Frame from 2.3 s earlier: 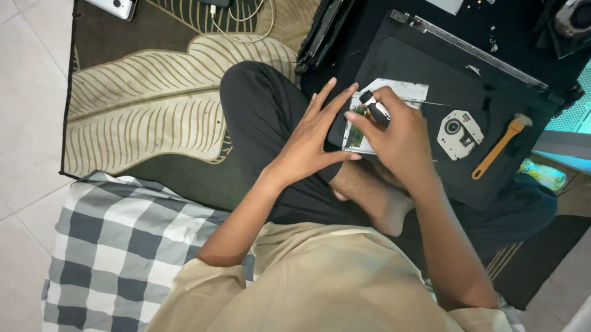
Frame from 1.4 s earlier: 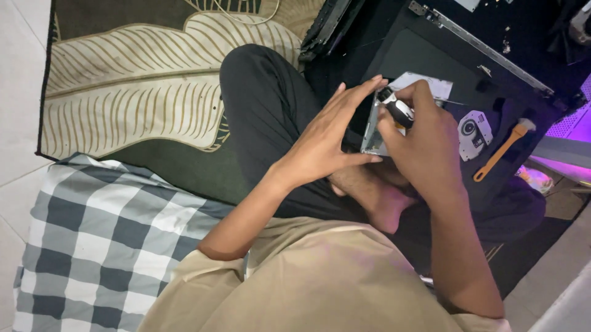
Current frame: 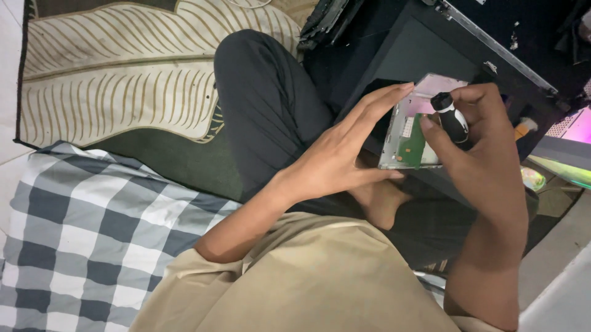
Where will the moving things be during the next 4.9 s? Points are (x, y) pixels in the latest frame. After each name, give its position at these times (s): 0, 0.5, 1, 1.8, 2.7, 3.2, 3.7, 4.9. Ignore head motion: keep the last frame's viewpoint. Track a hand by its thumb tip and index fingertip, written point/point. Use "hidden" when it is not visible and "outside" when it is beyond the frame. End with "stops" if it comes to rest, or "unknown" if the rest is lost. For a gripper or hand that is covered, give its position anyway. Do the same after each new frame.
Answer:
black and white screwdriver: (451, 119) (446, 120) (418, 128) (423, 119) (430, 106) (456, 108) (416, 132) (402, 147)
opened silver optical drive with yellow ribbon cable: (432, 115) (422, 115) (411, 102) (417, 99) (405, 99) (409, 99) stops
small green circuit board: (412, 141) (387, 127) (367, 115) (374, 108) (372, 110) (371, 104) (367, 103) (367, 101)
left hand: (403, 178)/(406, 92) (400, 171)/(402, 93) (369, 149)/(377, 76) (380, 128)/(382, 89) (379, 126)/(381, 92) (374, 115)/(374, 75) (371, 115)/(372, 79) (370, 110)/(374, 75)
right hand: (427, 118)/(450, 108) (415, 119)/(440, 111) (394, 126)/(406, 117) (389, 117)/(383, 142) (406, 105)/(399, 115) (433, 103)/(441, 95) (393, 120)/(401, 117) (378, 126)/(376, 127)

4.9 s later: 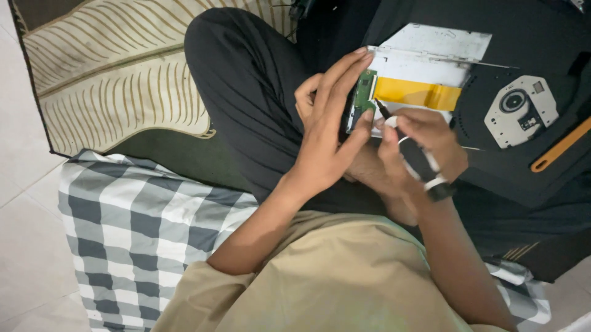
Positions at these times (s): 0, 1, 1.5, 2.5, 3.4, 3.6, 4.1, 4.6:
black and white screwdriver: (415, 155) (442, 115) (519, 68) (563, 64) (564, 77) stops
opened silver optical drive with yellow ribbon cable: (428, 81) (429, 81) (418, 75) stops
small green circuit board: (363, 98) (367, 98) (366, 101) (384, 97) stops
left hand: (370, 109)/(370, 61) (373, 112)/(377, 70) (369, 125)/(341, 99) (382, 118)/(373, 116) (384, 120)/(375, 125) (384, 120)/(376, 123) (380, 117)/(372, 124) (378, 116)/(372, 124)
right hand: (385, 125)/(386, 121) (412, 97)/(420, 98) (484, 80)/(492, 82) (547, 84)/outside (406, 85)/(392, 69) (405, 86)/(394, 71) stops

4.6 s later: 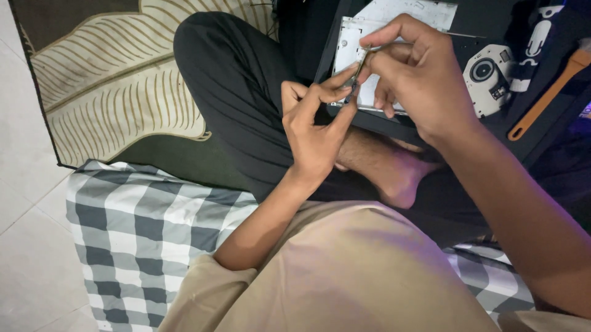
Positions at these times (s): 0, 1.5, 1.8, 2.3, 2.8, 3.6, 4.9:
small green circuit board: (357, 75) (345, 71) (342, 72) (338, 72) stops
left hand: (353, 93)/(347, 100) (337, 62)/(336, 64) (335, 62)/(332, 65) (330, 62)/(312, 58) (330, 62)/(311, 57) (330, 62)/(309, 54) (330, 59)/(307, 55)
right hand: (373, 61)/(364, 49) (356, 60)/(354, 49) (349, 59)/(351, 50) (347, 59)/(349, 50) (346, 59)/(349, 53) (345, 63)/(353, 56) (363, 52)/(361, 78)

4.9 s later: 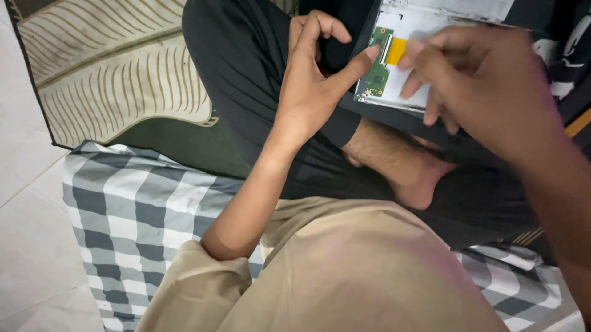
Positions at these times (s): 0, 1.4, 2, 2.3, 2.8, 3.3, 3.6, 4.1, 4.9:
right hand: (409, 44)/(402, 74) (388, 66)/(397, 38) (384, 71)/(396, 37) (385, 71)/(394, 39) (395, 59)/(405, 29) (402, 47)/(400, 47) (401, 54)/(397, 50) (388, 50)/(392, 60) (398, 40)/(401, 40)

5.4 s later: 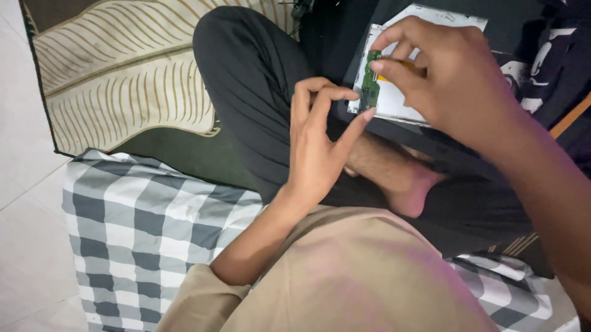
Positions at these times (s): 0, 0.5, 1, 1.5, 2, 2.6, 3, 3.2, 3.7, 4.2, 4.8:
small green circuit board: (370, 81) (378, 73) (375, 75) (375, 75) (375, 74) (371, 67) (372, 68) (373, 67) (374, 68) (376, 67) (379, 62)
left hand: (368, 112)/(354, 97) (377, 92)/(368, 85) (379, 87)/(371, 80) (376, 88)/(369, 79) (382, 84)/(369, 78) (381, 70)/(368, 71) (380, 67)/(367, 75) (379, 68)/(368, 74) (381, 69)/(372, 71) (400, 79)/(378, 55) (380, 49)/(375, 51)
right hand: (378, 66)/(379, 56) (394, 65)/(392, 71) (388, 70)/(382, 86) (387, 64)/(380, 81) (388, 63)/(385, 81) (403, 40)/(386, 29) (404, 40)/(385, 31) (405, 37)/(386, 31) (405, 36)/(390, 36) (396, 42)/(387, 35) (385, 56)/(401, 30)

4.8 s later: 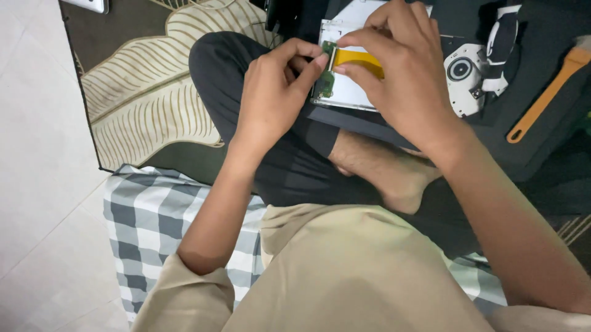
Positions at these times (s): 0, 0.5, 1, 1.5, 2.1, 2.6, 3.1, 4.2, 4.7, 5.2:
small green circuit board: (327, 70) (328, 70) (329, 71) (332, 71) (334, 73) (332, 73) (328, 71) (302, 78) (334, 147) (300, 81)
left hand: (323, 59)/(324, 61) (322, 62)/(325, 58) (323, 61)/(326, 66) (326, 64)/(329, 63) (331, 66)/(334, 63) (325, 68)/(327, 58) (321, 66)/(323, 54) (296, 67)/(315, 55) (334, 124)/(358, 122) (289, 70)/(297, 76)
right hand: (336, 64)/(343, 41) (337, 63)/(344, 45) (345, 53)/(342, 46) (338, 54)/(344, 58) (340, 57)/(342, 64) (342, 56)/(341, 65) (336, 64)/(337, 39) (336, 61)/(340, 45) stops

